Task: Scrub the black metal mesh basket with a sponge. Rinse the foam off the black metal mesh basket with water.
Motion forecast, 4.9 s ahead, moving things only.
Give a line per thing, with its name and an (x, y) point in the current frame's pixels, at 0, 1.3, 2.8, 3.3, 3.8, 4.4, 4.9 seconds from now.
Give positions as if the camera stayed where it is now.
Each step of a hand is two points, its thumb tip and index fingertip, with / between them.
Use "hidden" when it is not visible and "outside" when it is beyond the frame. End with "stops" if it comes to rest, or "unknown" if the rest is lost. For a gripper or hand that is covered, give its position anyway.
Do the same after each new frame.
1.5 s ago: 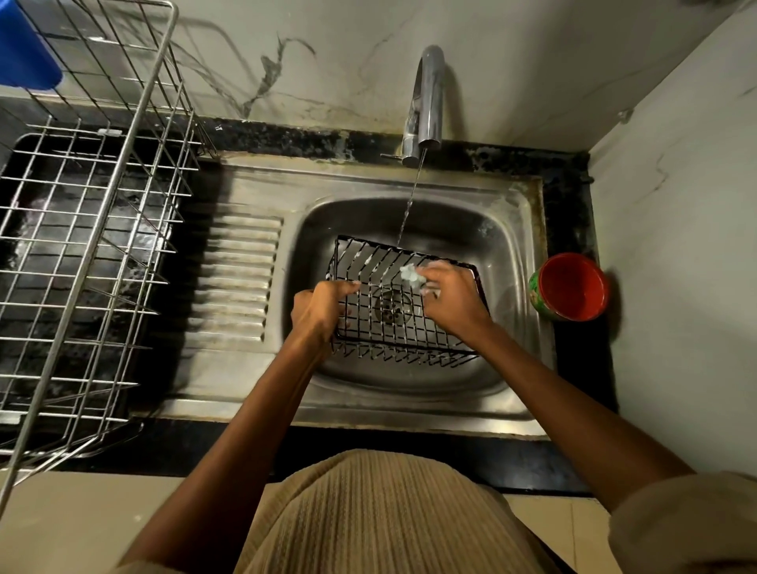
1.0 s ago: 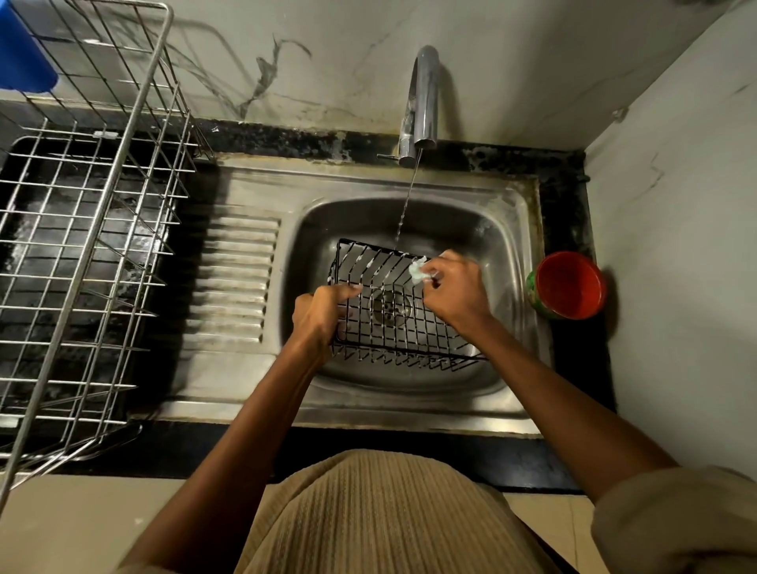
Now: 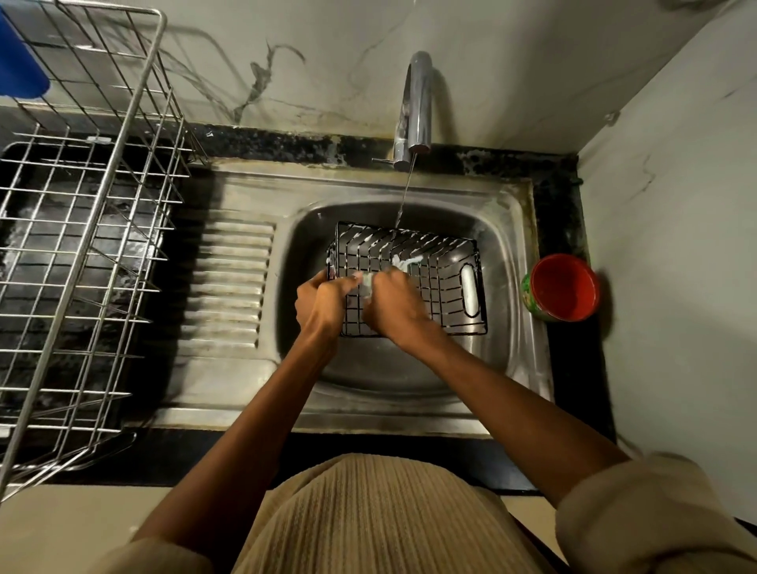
black metal mesh basket: (408, 282) (425, 278) (416, 279) (417, 278) (410, 280) (427, 285) (425, 285)
small whitish sponge: (368, 284) (362, 293) (383, 305) (371, 313) (388, 322) (489, 291) (556, 287)
left hand: (360, 272)/(346, 271) (362, 275)/(367, 272) (362, 259)/(352, 268) (370, 268)/(345, 262) (370, 260)/(334, 261) (388, 253)/(367, 280) (389, 259)/(362, 275)
right hand: (373, 299)/(372, 287) (360, 300)/(362, 297) (387, 315)/(387, 308) (378, 316)/(372, 316) (409, 318)/(388, 319) (504, 296)/(498, 278) (562, 290)/(554, 276)

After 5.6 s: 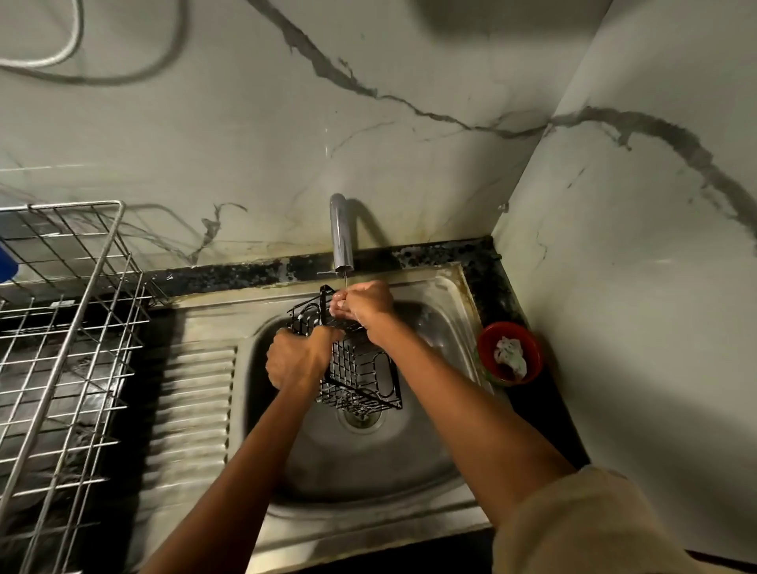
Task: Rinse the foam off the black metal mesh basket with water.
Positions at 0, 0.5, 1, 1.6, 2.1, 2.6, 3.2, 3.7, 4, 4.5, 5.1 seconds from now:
black metal mesh basket: (351, 359) (348, 361) (341, 372) (335, 367) (352, 368) (356, 359) (337, 361) (342, 375) (344, 368) (335, 367) (361, 357)
left hand: (335, 324)/(311, 343) (328, 324)/(308, 343) (334, 343)/(314, 351) (347, 340)/(294, 343) (356, 346)/(311, 359) (329, 329)/(335, 329) (328, 334)/(327, 328) (341, 344)/(349, 342) (327, 348)/(337, 353) (349, 360)/(358, 352) (307, 385)/(287, 384)
right hand: (346, 306)/(339, 303) (335, 301)/(329, 295) (343, 299)/(337, 293) (343, 305)/(339, 304) (329, 313)/(327, 324) (319, 313)/(335, 331) (333, 311)/(337, 320) (344, 304)/(353, 290) (348, 310)/(343, 303) (326, 310)/(342, 328) (405, 313)/(382, 307)

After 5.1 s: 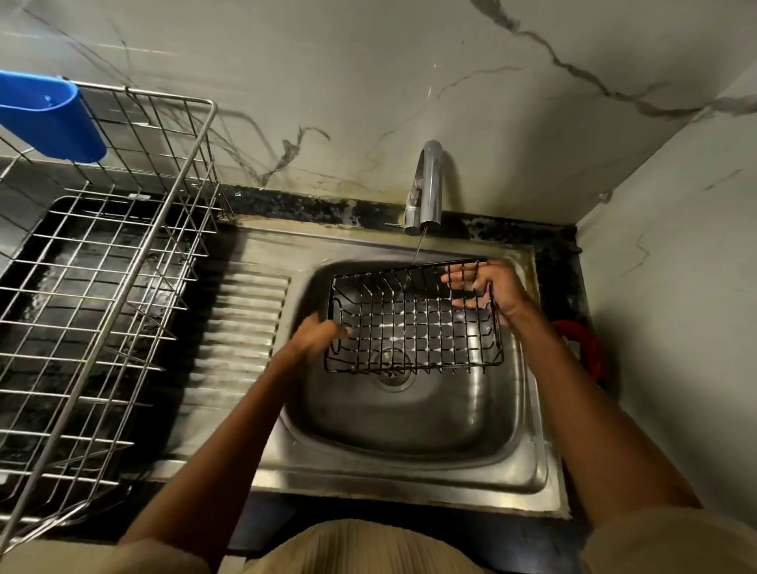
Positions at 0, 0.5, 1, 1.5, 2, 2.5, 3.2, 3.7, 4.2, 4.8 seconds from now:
black metal mesh basket: (414, 320) (414, 321) (432, 336) (423, 333) (425, 348) (418, 333) (396, 322) (386, 320) (375, 319) (369, 321)
left hand: (355, 333)/(333, 327) (348, 316)/(358, 321) (376, 311)/(387, 320) (368, 316)/(374, 319) (377, 324)/(383, 330) (371, 318)/(374, 317) (351, 321)/(357, 321) (338, 322)/(345, 321) (326, 329)/(337, 329) (313, 336)/(325, 331)
right hand: (474, 287)/(448, 275) (466, 282)/(457, 276) (403, 266)/(383, 254) (410, 264)/(390, 257) (406, 273)/(386, 257) (414, 265)/(398, 259) (415, 266)/(402, 264) (414, 267)/(407, 267) (418, 265)/(410, 267) (429, 264)/(422, 265)

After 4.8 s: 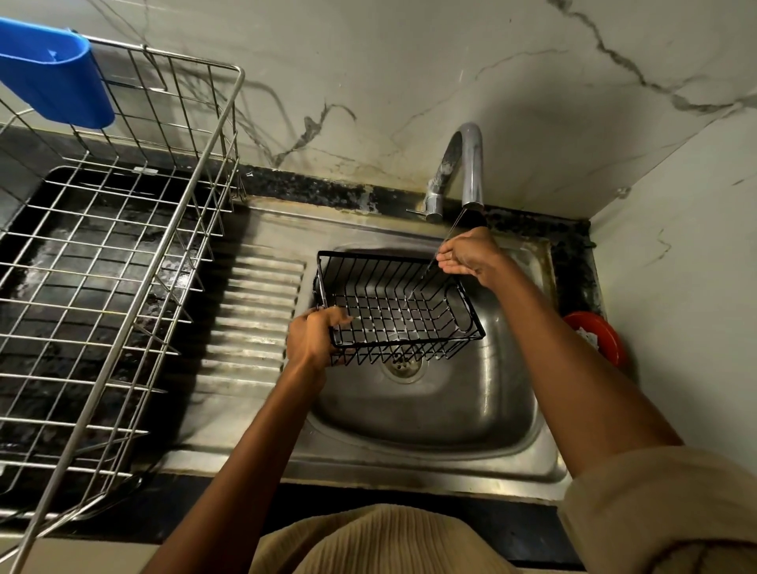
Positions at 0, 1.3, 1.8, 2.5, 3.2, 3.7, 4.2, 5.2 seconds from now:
black metal mesh basket: (396, 308) (433, 341) (442, 349) (433, 336) (437, 331) (430, 325) (436, 327) (450, 325)
left hand: (339, 321)/(349, 318) (399, 324)/(404, 329) (404, 337)/(410, 340) (389, 331)/(397, 337) (394, 332)/(400, 335) (388, 327)/(395, 328) (391, 325)/(399, 326) (410, 314)/(414, 321)
right hand: (452, 252)/(444, 254) (427, 242)/(417, 235) (433, 253)/(416, 242) (455, 252)/(437, 246) (437, 247)/(422, 246) (438, 248)/(425, 248) (434, 252)/(431, 252) (440, 259)/(422, 257)

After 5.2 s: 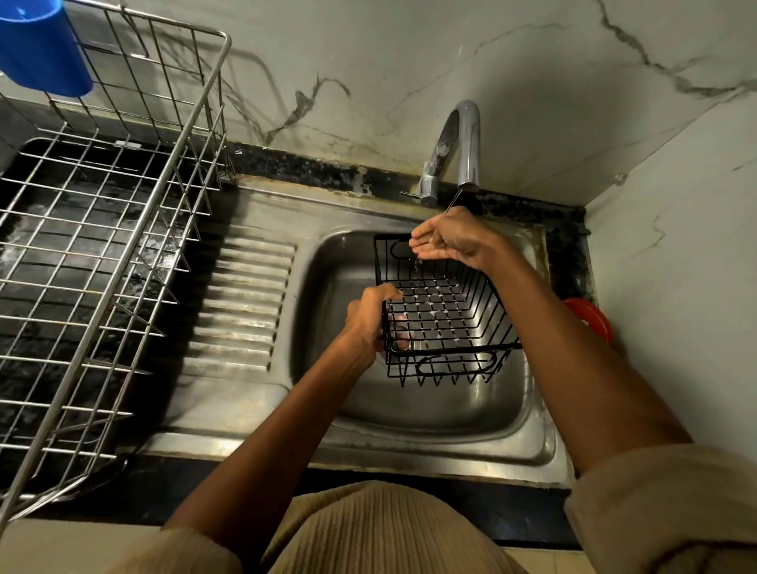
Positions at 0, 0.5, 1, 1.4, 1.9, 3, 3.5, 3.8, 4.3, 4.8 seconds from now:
black metal mesh basket: (442, 310) (447, 310) (427, 298) (432, 308) (424, 313) (440, 314) (450, 304) (448, 299) (440, 298) (424, 291)
left hand: (402, 298)/(406, 305) (406, 294)/(407, 306) (395, 287)/(390, 299) (399, 299)/(389, 312) (396, 314)/(398, 320) (380, 290)/(379, 290) (409, 282)/(404, 286) (410, 282)/(403, 285) (397, 284)/(392, 284) (381, 285)/(382, 283)
right hand: (434, 243)/(416, 240) (434, 249)/(419, 250) (432, 236)/(423, 235) (432, 234)/(424, 233) (417, 222)/(410, 238) (426, 257)/(419, 265) (427, 239)/(413, 231) (426, 236)/(401, 229) (447, 235)/(435, 241) (433, 236)/(420, 237)

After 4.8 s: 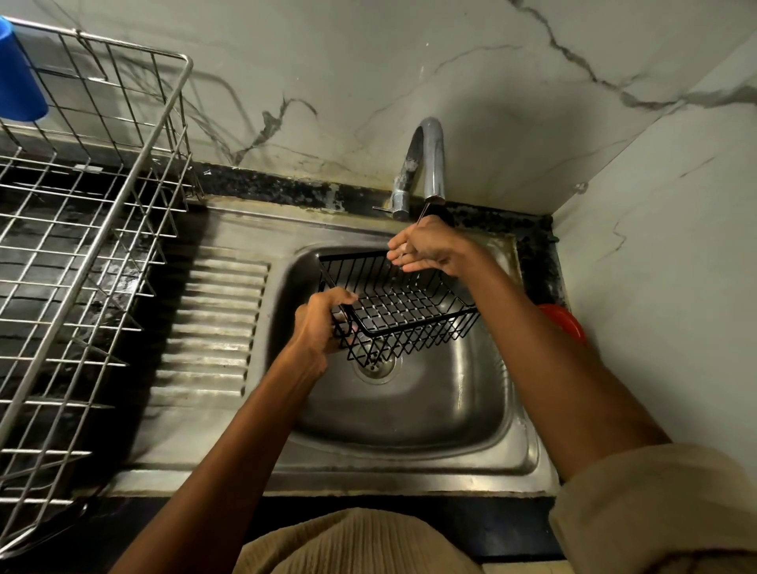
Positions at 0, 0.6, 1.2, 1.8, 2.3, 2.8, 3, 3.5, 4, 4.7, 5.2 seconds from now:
black metal mesh basket: (399, 304) (394, 307) (388, 319) (386, 320) (389, 321) (386, 324) (386, 331) (399, 336) (422, 337) (416, 332) (418, 333)
left hand: (355, 300)/(357, 298) (361, 304)/(367, 306) (366, 313)/(341, 315) (352, 331)/(323, 335) (348, 332)/(348, 342) (351, 351)/(334, 348) (373, 368)/(340, 362) (330, 344)/(347, 364) (398, 341)/(404, 342) (396, 347)/(400, 346) (395, 348)/(399, 348)
right hand: (406, 249)/(393, 251) (396, 250)/(387, 251) (415, 238)/(402, 251) (411, 248)/(400, 250) (419, 241)/(407, 244) (425, 243)/(420, 244) (409, 267)/(407, 269) (396, 250)/(388, 259) (391, 249)/(383, 244) (397, 251)/(377, 245) (404, 254)/(388, 252)

